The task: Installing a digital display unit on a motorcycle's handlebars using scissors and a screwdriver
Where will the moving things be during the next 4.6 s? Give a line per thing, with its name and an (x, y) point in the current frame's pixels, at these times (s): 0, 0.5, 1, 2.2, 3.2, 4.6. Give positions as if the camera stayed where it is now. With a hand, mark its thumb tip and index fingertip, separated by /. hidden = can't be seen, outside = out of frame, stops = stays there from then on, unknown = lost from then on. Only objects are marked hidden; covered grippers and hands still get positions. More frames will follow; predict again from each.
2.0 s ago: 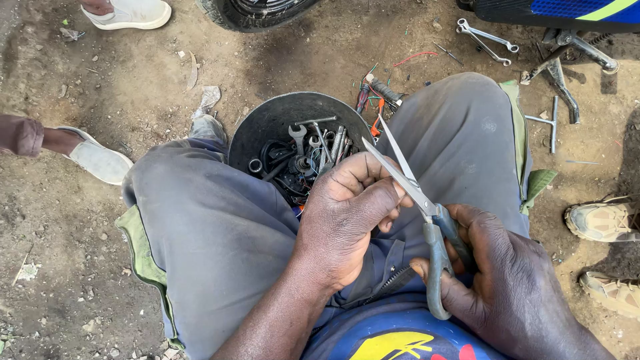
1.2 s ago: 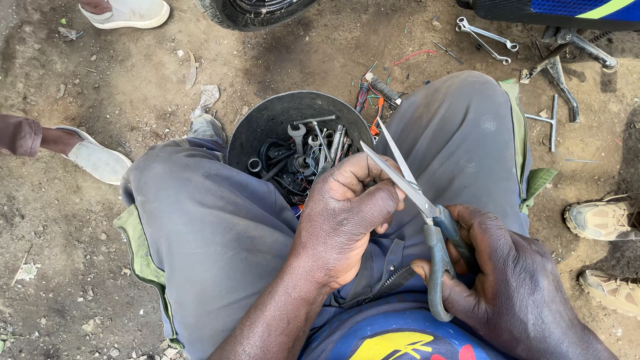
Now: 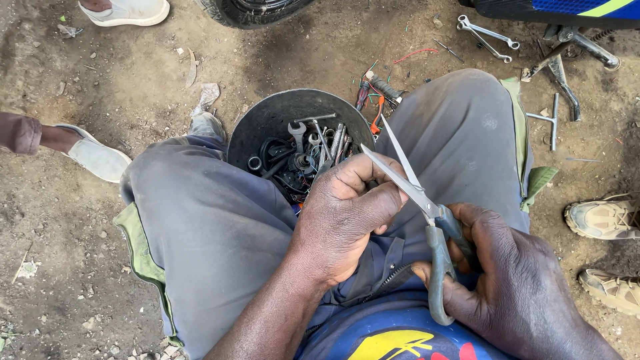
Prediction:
grey-handled scissors: (429, 210) (429, 209) (431, 209) (433, 211) (439, 217) (440, 218)
left hand: (404, 193)/(407, 191) (402, 197)/(405, 182) (402, 200)/(407, 186) (405, 202)/(406, 188) (409, 202)/(410, 189) (410, 205)/(411, 193)
right hand: (420, 276)/(446, 216) (421, 275)/(446, 215) (424, 275)/(447, 220) (420, 278)/(445, 220) (435, 284)/(460, 227) (432, 283)/(460, 225)

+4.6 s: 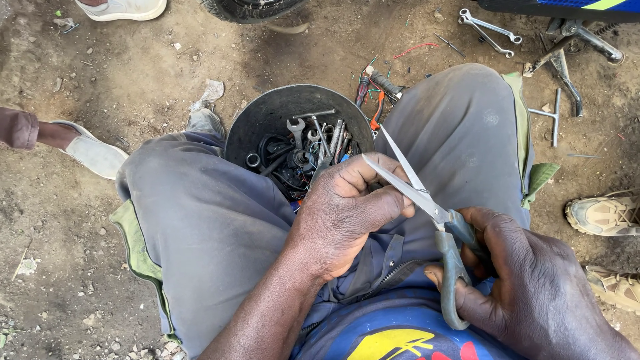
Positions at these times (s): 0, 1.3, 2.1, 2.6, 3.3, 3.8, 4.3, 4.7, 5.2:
grey-handled scissors: (440, 215) (442, 214) (442, 216) (441, 216) (441, 216) (442, 217) (442, 219) (442, 219) (501, 190)
small black rubber washer: (417, 194) (417, 193) hidden hidden hidden (418, 197) (412, 190) (407, 184) (402, 177)
left hand: (410, 202)/(411, 190) (410, 201)/(412, 190) (415, 198)/(412, 192) (410, 196)/(408, 187) (411, 202)/(413, 195) (410, 203)/(410, 187) (400, 207)/(408, 198) (402, 209)/(411, 203) (398, 181)/(400, 178)
right hand: (432, 281)/(460, 222) (436, 281)/(463, 218) (433, 282)/(463, 223) (435, 282)/(463, 220) (436, 285)/(463, 218) (440, 283)/(465, 222) (439, 286)/(463, 223) (439, 285)/(462, 223) (481, 244)/(512, 197)

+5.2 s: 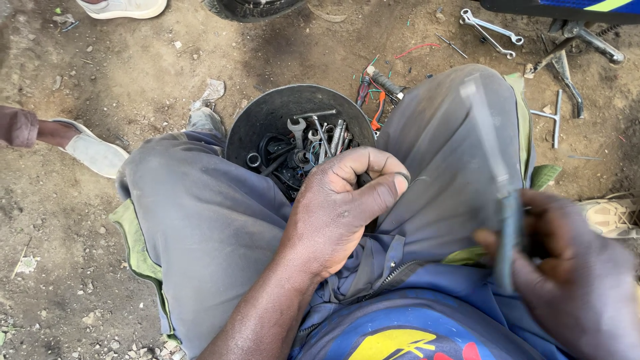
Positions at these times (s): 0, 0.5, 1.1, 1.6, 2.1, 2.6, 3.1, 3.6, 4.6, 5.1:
grey-handled scissors: (504, 192) (497, 213) (472, 192) stops
small black rubber washer: (405, 178) (399, 180) (432, 200) (438, 187) (427, 189) (415, 193) (403, 192) (405, 194) (410, 190) (431, 186)
small black rubber washer: hidden hidden hidden (381, 190) (395, 182) hidden hidden hidden hidden hidden
left hand: (402, 182)/(403, 180) (389, 174)/(394, 177) (425, 191)/(430, 202) (385, 162)/(405, 163) (366, 146)/(403, 152) (410, 184)/(414, 161) (408, 195)/(411, 153) (399, 201)/(406, 158) (397, 196)/(405, 164) (420, 190)/(413, 185)
right hand: (483, 246)/(515, 199) (523, 260)/(517, 206) (442, 219)/(434, 211) (451, 194)/(446, 193) (439, 198)/(436, 195) (420, 196)/(418, 199) (405, 213)/(395, 171) (408, 208)/(397, 173) (418, 203)/(405, 174) (439, 201)/(426, 170)

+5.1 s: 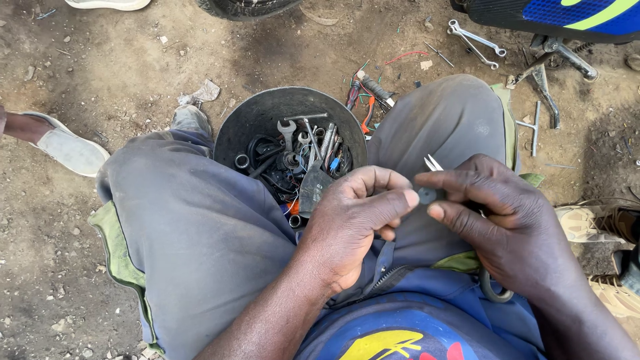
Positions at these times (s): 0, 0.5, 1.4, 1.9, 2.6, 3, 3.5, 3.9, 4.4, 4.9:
grey-handled scissors: (468, 208) (468, 208) (468, 208) (495, 233) (426, 214) (425, 206) (425, 209) (426, 211) (434, 217) (433, 218)
small black rubber washer: (425, 195) (415, 190) (402, 186) (386, 172) (383, 172) (390, 175) (392, 177) stops
left hand: (414, 199)/(407, 194) (403, 189)/(403, 194) (399, 191)/(396, 193) (388, 176)/(383, 175) (380, 173)/(384, 170) (390, 182)/(393, 170) (391, 180)/(393, 182) (392, 181)/(394, 186) (392, 191)/(393, 176) (393, 193)/(397, 183)
right hand: (432, 210)/(420, 179) (443, 199)/(427, 197) (516, 255)/(516, 252) (506, 285)/(516, 239) (422, 273)/(437, 209) (412, 265)/(434, 196) (409, 268)/(428, 207) (410, 267)/(432, 213) (420, 274)/(439, 213) (420, 275)/(442, 220)

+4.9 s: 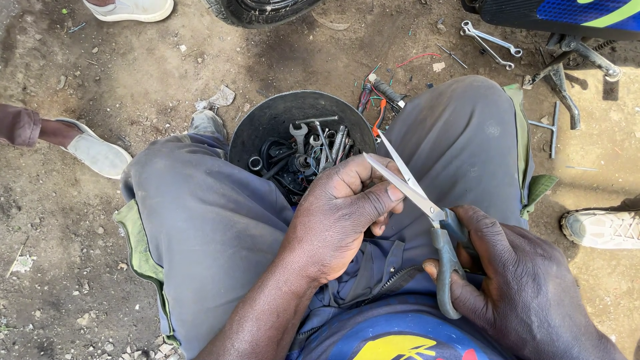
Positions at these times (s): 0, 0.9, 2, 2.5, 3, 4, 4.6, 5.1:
grey-handled scissors: (437, 214) (450, 220) (561, 219) (487, 163) (410, 163) (449, 172) (430, 199) (431, 199)
small black rubber washer: hidden hidden hidden (406, 182) (400, 175) (386, 158) (387, 159) (390, 163)
left hand: (399, 190)/(403, 181) (380, 167)/(392, 172) (492, 203)/(473, 195) (400, 197)/(405, 153) (396, 210)/(415, 141) (384, 165)/(388, 152) (381, 165)/(387, 166) (383, 166)/(389, 167)
right hand: (428, 273)/(450, 219) (447, 277)/(451, 229) (541, 268)/(553, 233) (465, 219)/(485, 162) (416, 211)/(422, 163) (439, 245)/(445, 185) (420, 262)/(446, 202) (419, 261)/(445, 205)

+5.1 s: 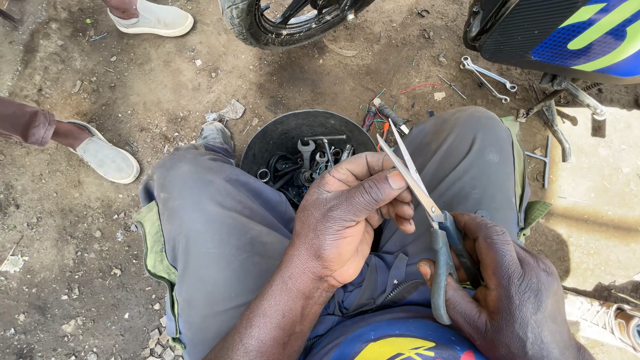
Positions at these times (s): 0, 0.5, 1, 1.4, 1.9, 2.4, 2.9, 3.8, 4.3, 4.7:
grey-handled scissors: (436, 215) (439, 220) (445, 226) (453, 236) (462, 247) (468, 245) (464, 244) (454, 248) (464, 233) (452, 234)
small black rubber washer: (405, 176) (408, 181) hidden hidden hidden hidden hidden (404, 180) (404, 185) (411, 188)
left hand: (400, 178)/(404, 180) (402, 184)/(405, 186) (408, 191)/(409, 194) (415, 204)/(415, 205) (419, 214)/(420, 212) (420, 208)/(418, 201) (426, 215)/(429, 207) (397, 179)/(397, 179) (402, 187)/(408, 181) (408, 191)/(410, 190)
right hand: (425, 272)/(450, 220) (432, 276)/(453, 225) (441, 283)/(466, 230) (450, 293)/(474, 243) (463, 302)/(482, 251) (466, 305)/(485, 246) (463, 303)/(483, 245) (450, 303)/(455, 259) (454, 294)/(459, 248) (448, 293)/(471, 246)

